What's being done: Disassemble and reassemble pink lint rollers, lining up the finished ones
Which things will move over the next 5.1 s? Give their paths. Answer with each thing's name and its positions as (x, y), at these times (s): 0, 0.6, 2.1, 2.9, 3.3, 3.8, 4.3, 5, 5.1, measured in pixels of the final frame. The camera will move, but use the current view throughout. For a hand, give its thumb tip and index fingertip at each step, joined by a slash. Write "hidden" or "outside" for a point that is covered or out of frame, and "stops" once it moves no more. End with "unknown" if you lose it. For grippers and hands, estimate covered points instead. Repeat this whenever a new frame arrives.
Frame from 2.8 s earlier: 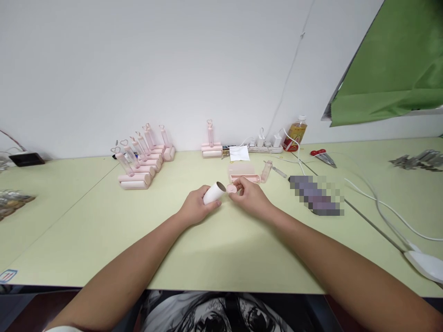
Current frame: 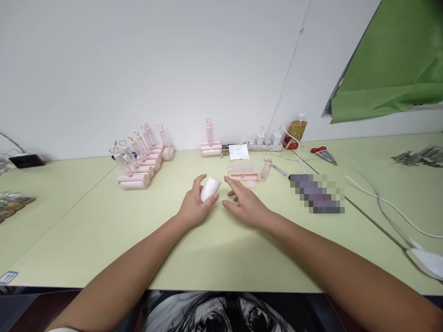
white adhesive paper roll: (210, 189) (204, 193) (215, 194) (214, 198) (217, 198) (218, 199) (213, 192) stops
round pink end cap: (251, 184) hidden (232, 195) (229, 195) (228, 193) (229, 194) (221, 183) (218, 185) (217, 183)
left hand: (216, 195)/(206, 176) (209, 188)/(202, 178) (206, 189)/(202, 185) (215, 211)/(213, 199) (220, 210)/(216, 201) (223, 210)/(218, 201) (220, 201)/(212, 199) stops
right hand: (224, 201)/(224, 176) (238, 193)/(238, 181) (232, 199)/(227, 191) (228, 196)/(225, 194) (228, 191)/(225, 187) (229, 189)/(221, 186) (233, 197)/(237, 163) (242, 182)/(239, 171) (241, 184)/(238, 173)

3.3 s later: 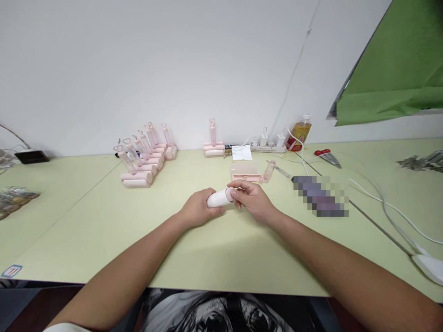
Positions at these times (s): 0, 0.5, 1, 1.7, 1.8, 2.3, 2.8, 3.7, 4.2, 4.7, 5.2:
white adhesive paper roll: (219, 198) (220, 199) (216, 191) (213, 193) (213, 192) (212, 190) (213, 191) (209, 186) (211, 186) (220, 189) (230, 195)
round pink end cap: (230, 194) (231, 194) (224, 183) (221, 185) (220, 184) (218, 182) (220, 182) hidden hidden hidden hidden
pink roller frame: (247, 177) (247, 177) (247, 177) (247, 177) (247, 177) (239, 180) (233, 196) (229, 191) (227, 191) (230, 192) (228, 199)
left hand: (223, 210)/(218, 201) (225, 210)/(220, 201) (223, 201)/(214, 199) (221, 200)/(213, 200) (221, 200)/(212, 199) (221, 197)/(212, 195) (222, 199)/(216, 194) (219, 188)/(205, 172) (220, 187)/(212, 176) (229, 192)/(222, 191) (235, 197)/(231, 200)
right hand: (231, 191)/(228, 188) (232, 189)/(224, 186) (236, 197)/(241, 164) (244, 183)/(242, 172) (243, 184)/(240, 173) (243, 187)/(240, 182) (233, 189)/(238, 198) (226, 197)/(216, 193) (226, 205)/(223, 194) (234, 192)/(234, 183) (242, 182)/(247, 180)

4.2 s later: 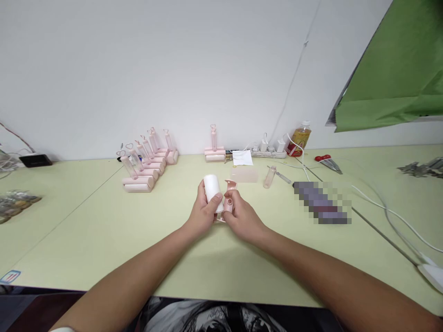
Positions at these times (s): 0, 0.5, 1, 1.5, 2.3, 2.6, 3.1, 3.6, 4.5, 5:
white adhesive paper roll: (213, 191) (221, 194) (231, 201) (227, 199) (223, 203) (221, 202) (226, 211) (218, 215) stops
pink roller frame: (228, 199) (235, 200) (237, 206) (234, 212) (231, 216) (228, 218) (226, 221) (230, 213) stops
left hand: (221, 193)/(213, 181) (230, 198)/(223, 197) (236, 203)/(232, 205) (231, 198)/(228, 203) (230, 213)/(230, 204) (222, 216)/(218, 209) unknown
right hand: (227, 210)/(224, 199) (235, 198)/(235, 188) (243, 188)/(248, 185) (240, 183)/(237, 186) (237, 191)/(236, 187) (235, 195)/(236, 192) (229, 206)/(234, 201) (224, 218)/(225, 210) (223, 218)/(228, 212) (223, 217)/(228, 213)

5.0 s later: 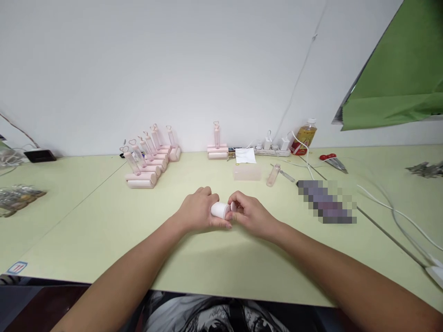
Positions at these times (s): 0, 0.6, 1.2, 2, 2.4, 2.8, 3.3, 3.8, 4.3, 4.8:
white adhesive paper roll: (219, 210) (219, 203) (227, 206) (220, 194) (200, 187) (200, 188) (209, 195) stops
round pink end cap: hidden (230, 201) (229, 196) (228, 189) hidden hidden hidden hidden hidden hidden
pink roller frame: (233, 208) (233, 202) (238, 204) (229, 198) (210, 189) (211, 189) (217, 197) (218, 197) (219, 200) (217, 202)
clear tube handle: (274, 173) (274, 173) (274, 173) (274, 173) (275, 171) (253, 180) (233, 201) (233, 200) (269, 168) (267, 175)
left hand: (231, 224)/(215, 209) (231, 212)/(216, 205) (234, 216)/(224, 207) (229, 201)/(218, 201) (209, 181)/(210, 186) (209, 182)/(210, 187) (217, 191)/(214, 193) (217, 191)/(213, 185) (215, 198)/(209, 183) (213, 195)/(209, 192)
right hand: (226, 213)/(231, 209) (227, 208)/(228, 189) (224, 207)/(225, 200) (239, 190)/(238, 180) (270, 169)/(282, 159) (248, 184)/(245, 178) (231, 207)/(225, 198) (233, 206)/(226, 197) (265, 176)/(263, 169) (268, 182)/(266, 183)

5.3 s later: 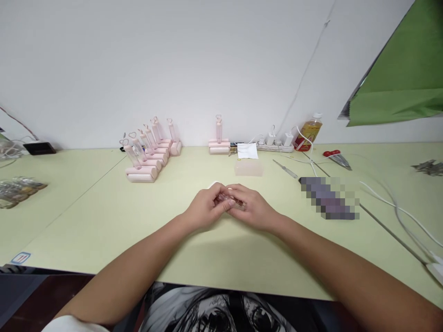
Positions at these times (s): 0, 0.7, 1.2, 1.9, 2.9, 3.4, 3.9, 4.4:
clear tube handle: (230, 200) (222, 185) (222, 186) (222, 197) (222, 202) (222, 201) (222, 199) (223, 196)
pink heart-loop handle cap: hidden (246, 187) (245, 186) (244, 190) (242, 199) (240, 198) (238, 197) hidden
left hand: (233, 201)/(228, 197) (210, 177)/(206, 181) (219, 184)/(213, 184) (227, 203)/(230, 203) (225, 211)/(227, 203) (224, 207)/(225, 202) (223, 206)/(225, 195) (225, 202)/(224, 188)
right hand: (229, 205)/(221, 197) (245, 188)/(249, 186) (244, 185)/(246, 182) (243, 190)/(238, 199) (242, 196)/(251, 211) (241, 191)/(249, 209) (238, 186)/(247, 210) (231, 205)/(225, 196)

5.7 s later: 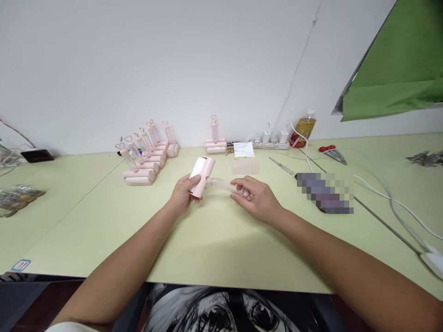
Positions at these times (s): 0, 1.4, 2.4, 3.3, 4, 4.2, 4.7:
white adhesive paper roll: (198, 173) (199, 175) (202, 177) (206, 181) (210, 166) (210, 166) (213, 168)
pink roller frame: (206, 178) (208, 181) (211, 183) (214, 187) (208, 176) stops
clear tube handle: (223, 185) (223, 189) (224, 191) (225, 193) (206, 191) stops
left hand: (201, 176)/(203, 181) (206, 181)/(204, 182) (210, 184)/(207, 182) (215, 189)/(211, 186) (215, 185)/(213, 189) stops
right hand: (234, 194)/(230, 187) (233, 193)/(226, 196) (231, 195)/(225, 198) (229, 196)/(228, 203) (226, 198)/(220, 190) (244, 179)/(242, 170) (247, 182)/(247, 169)

